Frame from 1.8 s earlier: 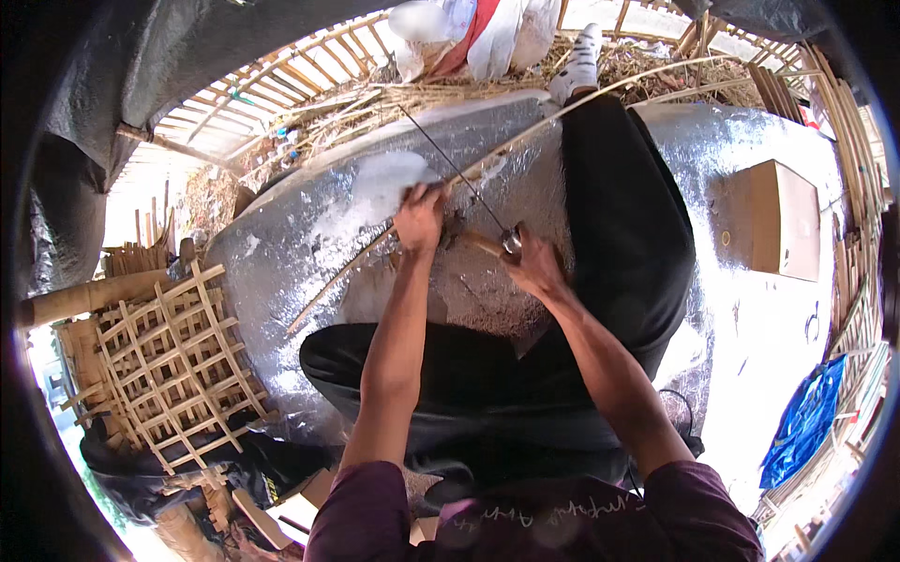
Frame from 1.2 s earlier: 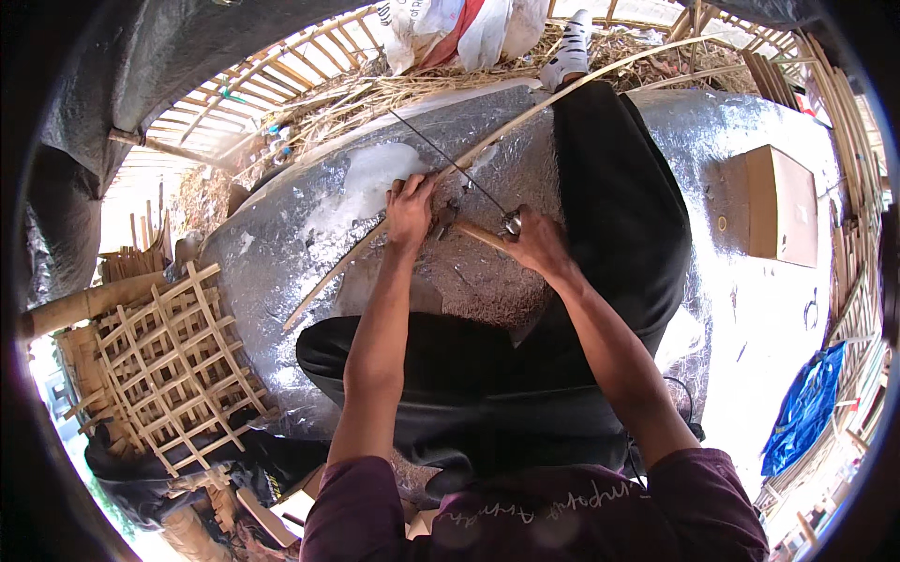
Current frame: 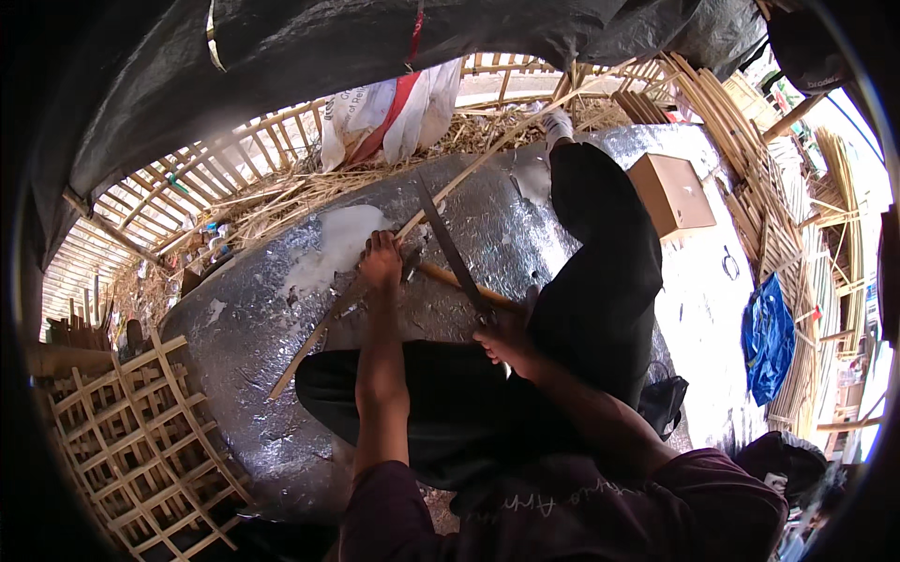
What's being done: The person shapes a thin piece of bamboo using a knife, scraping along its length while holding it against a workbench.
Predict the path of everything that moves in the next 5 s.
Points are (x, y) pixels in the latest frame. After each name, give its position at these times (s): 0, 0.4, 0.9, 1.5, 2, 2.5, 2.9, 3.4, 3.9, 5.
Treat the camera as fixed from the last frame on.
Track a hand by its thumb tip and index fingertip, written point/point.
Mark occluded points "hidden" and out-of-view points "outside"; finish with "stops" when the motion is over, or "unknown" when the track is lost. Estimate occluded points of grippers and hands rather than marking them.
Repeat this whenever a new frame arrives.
long machete knife: (456, 264) (424, 284) (419, 273) (435, 234) (437, 232) (424, 238) (412, 235) (427, 220) (421, 223) (438, 200)
thin bamboo strip: (429, 208) (418, 217) (406, 232) (404, 233) (404, 227) (397, 237) (393, 240) (405, 234) stops
left hand: (397, 240)/(388, 238) (385, 246)/(384, 240) (386, 248)/(381, 242) (384, 252)/(378, 248) (382, 244)/(379, 237) (380, 258)/(376, 251) (381, 253)/(371, 253) (389, 254)/(379, 249) (388, 251)/(379, 249) (393, 246)/(381, 248)
right hand: (474, 334)/(483, 336) (455, 353)/(464, 359) (453, 333)/(459, 337) (461, 302)/(460, 298) (463, 295)/(463, 281) (456, 303)/(456, 290) (442, 299)/(452, 285) (455, 282)/(467, 271) (450, 286)/(460, 276) (458, 266)/(467, 254)

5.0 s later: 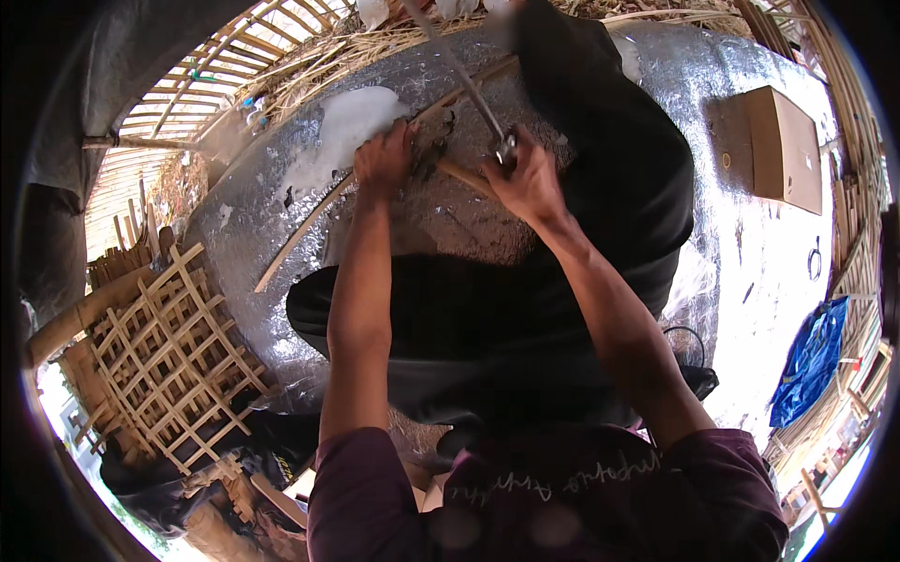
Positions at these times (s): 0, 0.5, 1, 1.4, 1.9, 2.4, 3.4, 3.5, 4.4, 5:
long machete knife: (464, 79) (468, 66) (453, 103) (451, 95) (463, 106) (444, 103) (450, 97) (470, 77) (469, 108) (488, 113)
right hand: (484, 169)/(500, 151) (496, 139)/(510, 129) (491, 181)/(512, 166) (489, 176)/(506, 161) (488, 162)/(500, 150) (485, 162)/(501, 150) (483, 148)/(497, 136) (472, 124)/(489, 109) (491, 181)/(506, 168) (501, 211)/(504, 201)

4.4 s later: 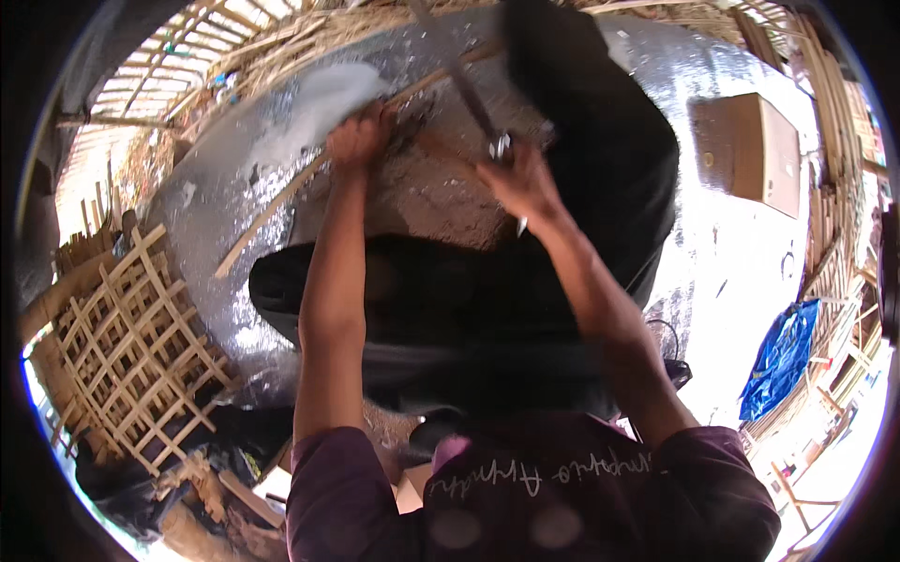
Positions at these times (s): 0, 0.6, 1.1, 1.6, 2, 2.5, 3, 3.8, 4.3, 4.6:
long machete knife: (464, 84) (485, 89) (478, 107) (460, 87) (437, 95) (448, 75) (430, 79) (434, 72) (439, 78) (443, 20)
left hand: (400, 110)/(385, 107) (391, 117)/(384, 106) (382, 120)/(373, 110) (391, 118)/(382, 114) (389, 118)/(383, 113) (384, 127)/(387, 111) (389, 118)/(388, 105) stops
right hand: (481, 160)/(495, 149) (490, 190)/(493, 181) (485, 235)/(489, 236) (475, 191)/(488, 196) (457, 196)/(471, 191) (479, 153)/(496, 137) (466, 156)/(487, 141) (478, 146)/(494, 127) (481, 145)/(494, 125) (473, 105)/(484, 83)

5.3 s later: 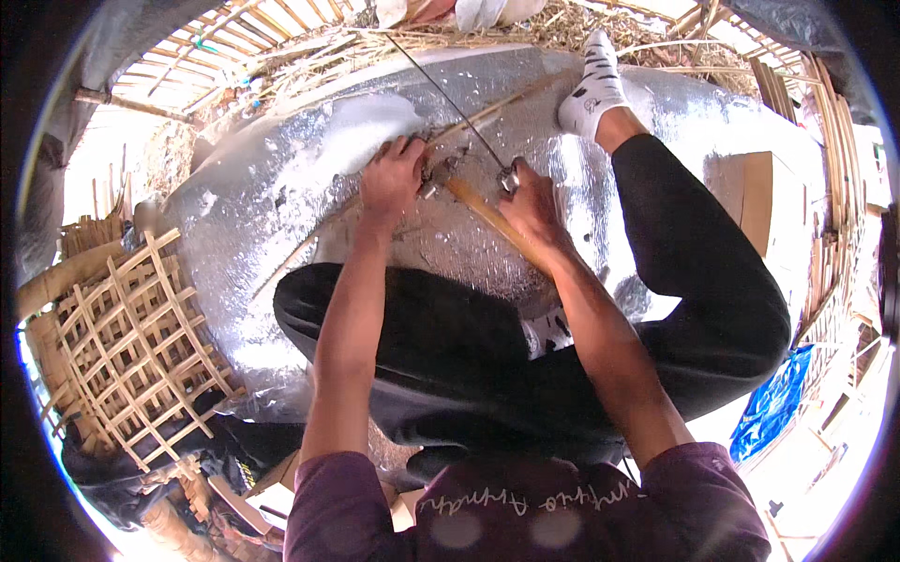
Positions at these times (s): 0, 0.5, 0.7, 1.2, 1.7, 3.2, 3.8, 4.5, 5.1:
long machete knife: (458, 114) (463, 110) (485, 72) (494, 67) (536, 50) (513, 90) (470, 98) (473, 104) (483, 72)
right hand: (504, 176)/(514, 162) (501, 186)/(511, 170) (491, 140)/(507, 122) (493, 129)/(511, 118) (501, 96)/(527, 85) (500, 152)/(513, 132) (498, 171)/(508, 156) (509, 179)/(515, 165) (488, 122)/(500, 111)

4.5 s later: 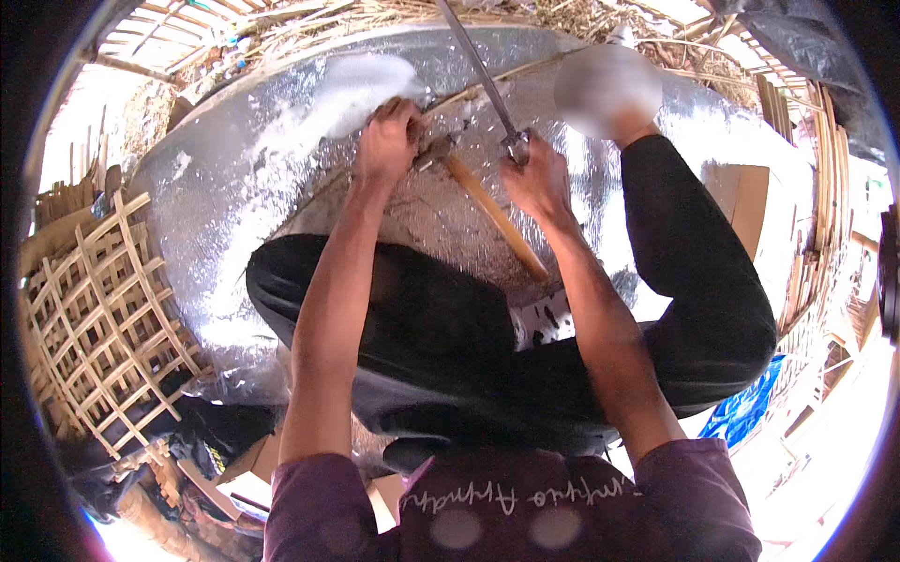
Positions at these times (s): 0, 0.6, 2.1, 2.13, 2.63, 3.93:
long machete knife: (484, 76) (506, 43) (496, 61) (503, 57) (496, 58) (531, 46)
right hand: (512, 159)/(519, 144) (504, 95)/(518, 86) (511, 142)/(518, 139) (512, 141)/(519, 139) (508, 154)/(514, 152) (512, 107)/(528, 91)

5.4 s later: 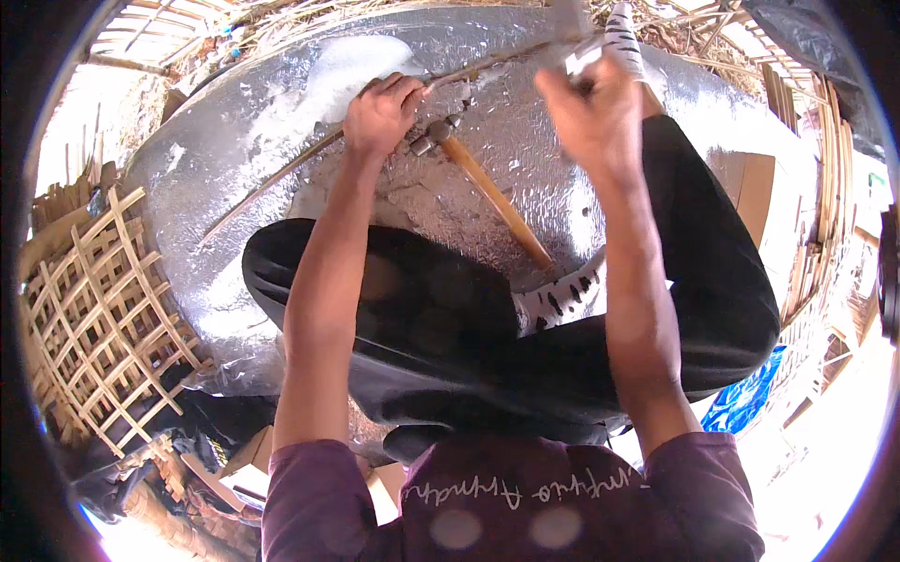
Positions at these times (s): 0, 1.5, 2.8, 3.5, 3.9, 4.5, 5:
long machete knife: (571, 28) (605, 19) (495, 81) (592, 34) outside outside (570, 5)
thin bamboo strip: (439, 83) (443, 80) (456, 78) (347, 121) (364, 164) (343, 206) (292, 180)
left hand: (422, 89)/(418, 85) (423, 90)/(416, 89) (428, 88)/(420, 86) (420, 81)/(411, 75) (450, 122)/(442, 114) (415, 149)/(403, 143) (363, 114)/(358, 98)
right hand: (541, 78)/(561, 78) (566, 53)/(575, 64) (520, 153)/(525, 148) (562, 92)/(568, 106) (507, 91)/(508, 95) (493, 100)/(498, 120) (525, 95)/(530, 113)

